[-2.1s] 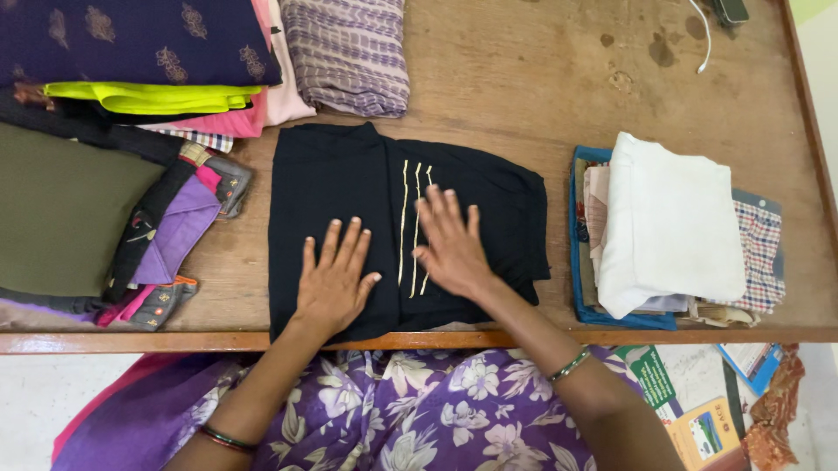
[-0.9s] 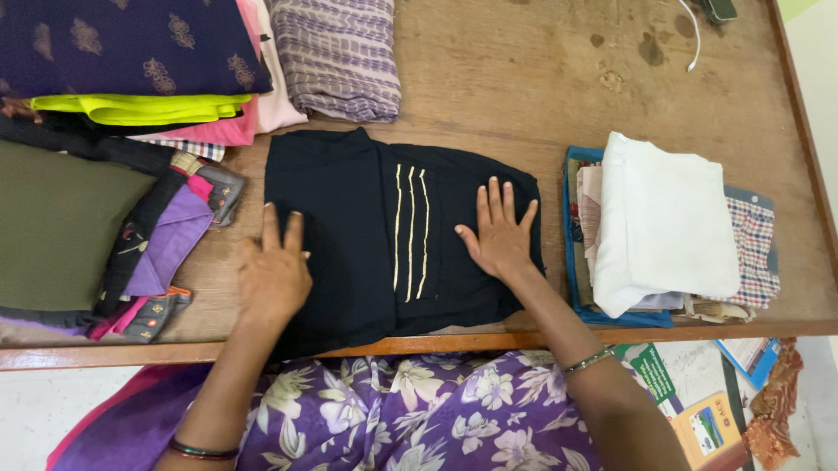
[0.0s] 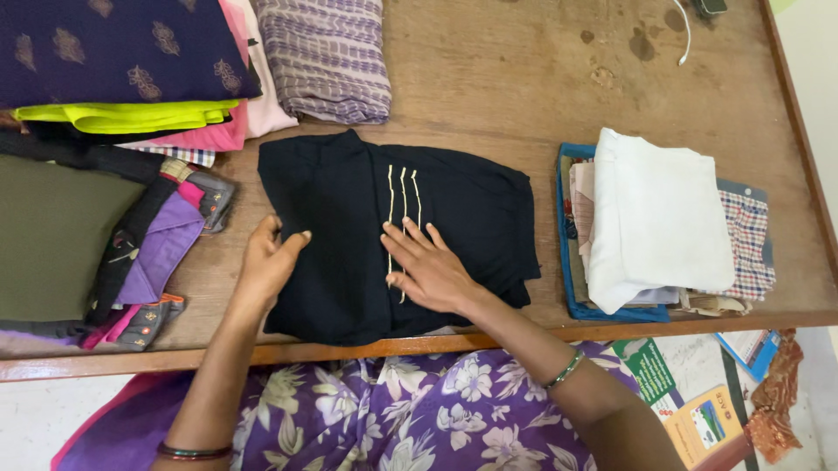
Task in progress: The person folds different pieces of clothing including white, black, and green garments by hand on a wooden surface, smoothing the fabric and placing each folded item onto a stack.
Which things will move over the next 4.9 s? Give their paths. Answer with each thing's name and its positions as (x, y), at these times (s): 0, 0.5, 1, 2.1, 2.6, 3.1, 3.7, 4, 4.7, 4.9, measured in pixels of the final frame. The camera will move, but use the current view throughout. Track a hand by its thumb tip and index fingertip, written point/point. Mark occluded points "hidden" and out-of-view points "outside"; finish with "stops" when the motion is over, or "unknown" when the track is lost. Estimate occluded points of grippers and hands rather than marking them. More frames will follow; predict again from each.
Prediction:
black garment with pale stripes: (393, 238) (438, 242) (448, 236) (467, 239) (438, 227) (401, 216) (394, 243) stops
left hand: (305, 233)/(301, 220) (444, 302)/(444, 275) (450, 333)/(445, 295) (424, 296)/(405, 247) (361, 237)/(358, 214) (419, 294)/(419, 264) (395, 286)/(383, 242) stops
right hand: (384, 278)/(383, 236) (423, 234)/(419, 207) (424, 218)/(426, 205) (524, 235)/(562, 197) (481, 275)/(503, 235) (471, 228)/(486, 193) (460, 273)/(482, 270) (424, 256)/(434, 233) (414, 230)/(434, 187) (401, 232)/(417, 189)

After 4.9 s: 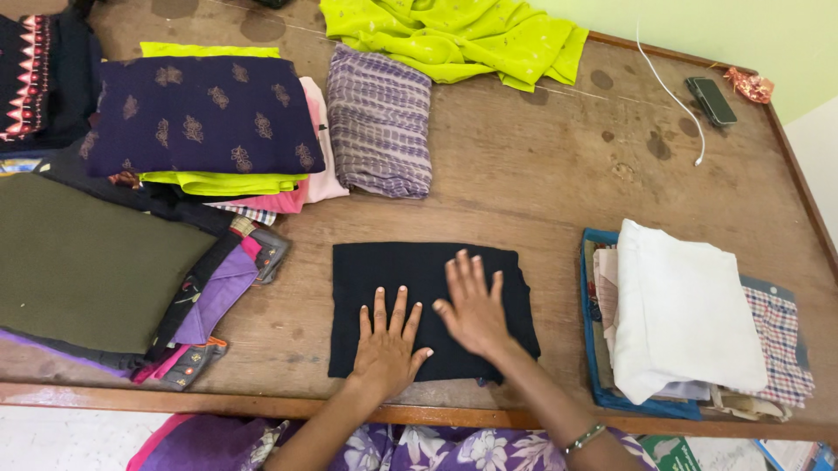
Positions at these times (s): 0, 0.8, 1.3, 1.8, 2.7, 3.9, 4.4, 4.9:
black garment with pale stripes: (431, 311) (431, 311) (431, 311) (431, 311) (443, 314) (433, 313) (433, 313) (429, 343)
left hand: (431, 350)/(418, 302) (419, 351)/(414, 304) (422, 352)/(427, 305) (405, 310)/(390, 271) (387, 291)/(341, 247) (352, 345)/(367, 343) (362, 331)/(369, 331) (351, 367)/(357, 365)
right hand: (435, 300)/(452, 261) (416, 335)/(421, 293) (456, 331)/(468, 292) (457, 335)/(468, 295) (501, 284)/(532, 253) (520, 363)/(506, 360) (516, 366)/(504, 355) (520, 397)/(509, 389)

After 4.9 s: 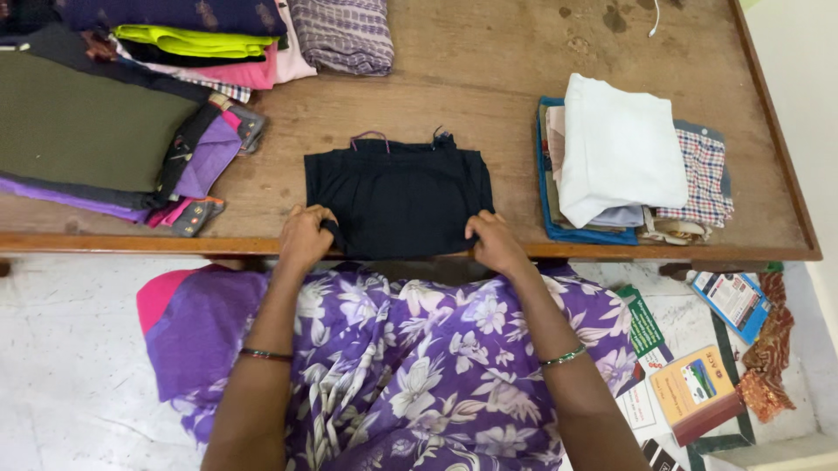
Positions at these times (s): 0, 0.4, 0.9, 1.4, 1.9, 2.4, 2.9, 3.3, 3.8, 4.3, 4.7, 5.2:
left hand: (328, 226)/(334, 225) (325, 226)/(331, 222) (326, 233)/(334, 230) (331, 237)/(337, 231) (329, 238)/(334, 230) (331, 237)/(336, 229) (329, 234)/(336, 225) (336, 239)/(343, 232) (391, 220)/(384, 177) (392, 217)/(378, 173) (380, 210)/(367, 169) (355, 184)/(342, 150)
right hand: (481, 244)/(472, 236) (485, 243)/(477, 235) (487, 243)/(481, 235) (485, 244)/(479, 235) (480, 244)/(474, 238) (483, 244)/(478, 238) (484, 248)/(480, 240) (486, 249)/(482, 239) (385, 210)/(393, 177) (443, 177)/(468, 148) (402, 189)/(409, 156) (407, 189)/(415, 159)

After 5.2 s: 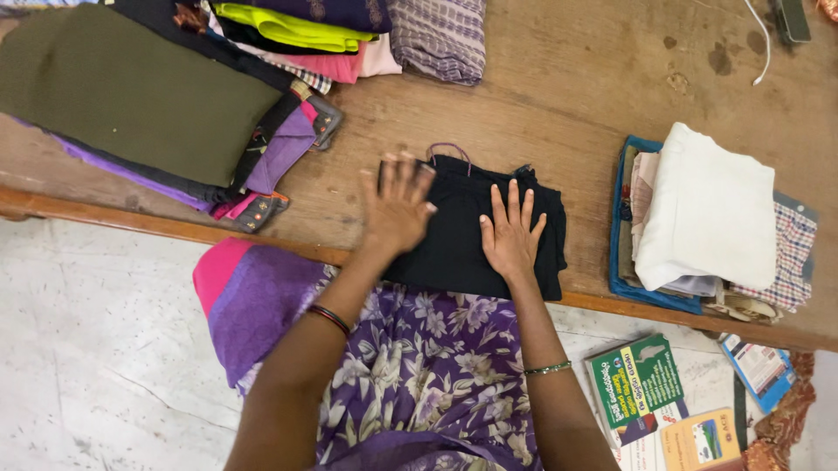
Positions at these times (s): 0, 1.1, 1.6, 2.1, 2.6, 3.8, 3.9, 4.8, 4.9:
left hand: (433, 206)/(425, 168) (462, 243)/(455, 199) (463, 241)/(456, 198) (463, 239)/(458, 196) (464, 240)/(458, 196) (458, 199)/(453, 208) (458, 194)/(451, 213) (450, 191)/(454, 186) (448, 193)/(449, 180)
right hand: (483, 217)/(496, 186) (488, 220)/(505, 190) (496, 216)/(515, 185) (472, 203)/(486, 171) (491, 208)/(507, 181) (476, 203)/(483, 190) (479, 208)/(483, 200) (496, 202)/(516, 185) (511, 195)/(531, 172)

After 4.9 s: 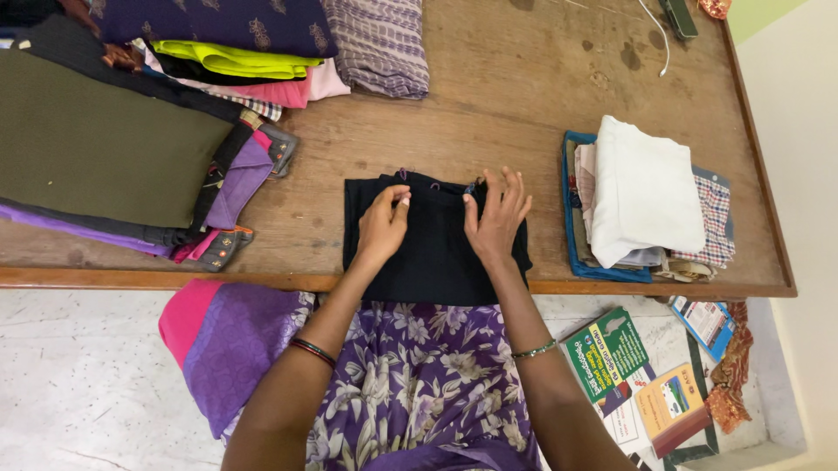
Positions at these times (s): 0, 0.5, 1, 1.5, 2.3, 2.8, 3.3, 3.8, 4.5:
left hand: (407, 200)/(406, 188) (421, 237)/(417, 199) (428, 247)/(423, 209) (429, 247)/(421, 207) (426, 248)/(418, 207) (457, 276)/(449, 237) (381, 223)/(361, 184) (380, 236)/(360, 194) (375, 259)/(335, 237)
right hand: (467, 197)/(483, 173) (478, 211)/(492, 185) (451, 231)/(463, 200) (447, 255)/(460, 225) (437, 255)/(448, 223) (471, 258)/(481, 227) stops

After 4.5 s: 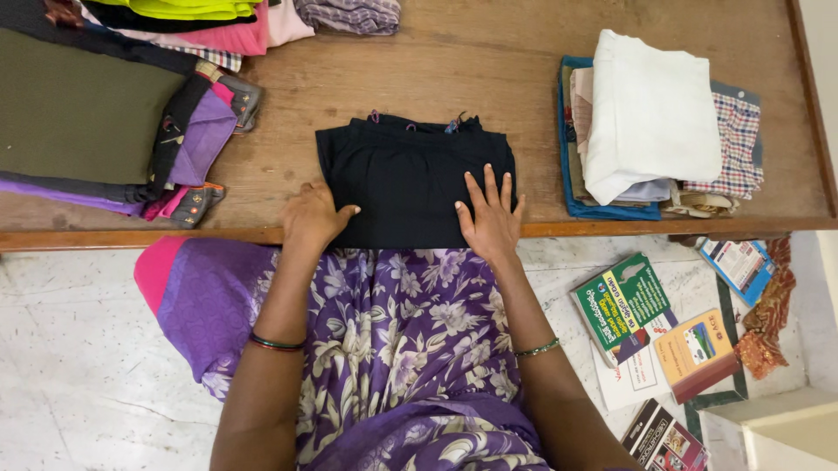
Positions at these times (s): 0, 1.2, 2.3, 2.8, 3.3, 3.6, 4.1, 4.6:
left hand: (358, 209)/(316, 189) (353, 205)/(332, 193) (356, 187)/(311, 149) (356, 185)/(298, 148) (364, 177)/(350, 161) (359, 174)/(338, 152) (356, 174)/(338, 162) (356, 185)/(335, 180)
right hand: (459, 205)/(469, 174) (469, 209)/(487, 180) (491, 194)/(512, 195) (492, 193)/(511, 204) (492, 184)/(506, 176) (494, 186)/(494, 179) (496, 184)/(496, 173) (497, 184)/(500, 172)

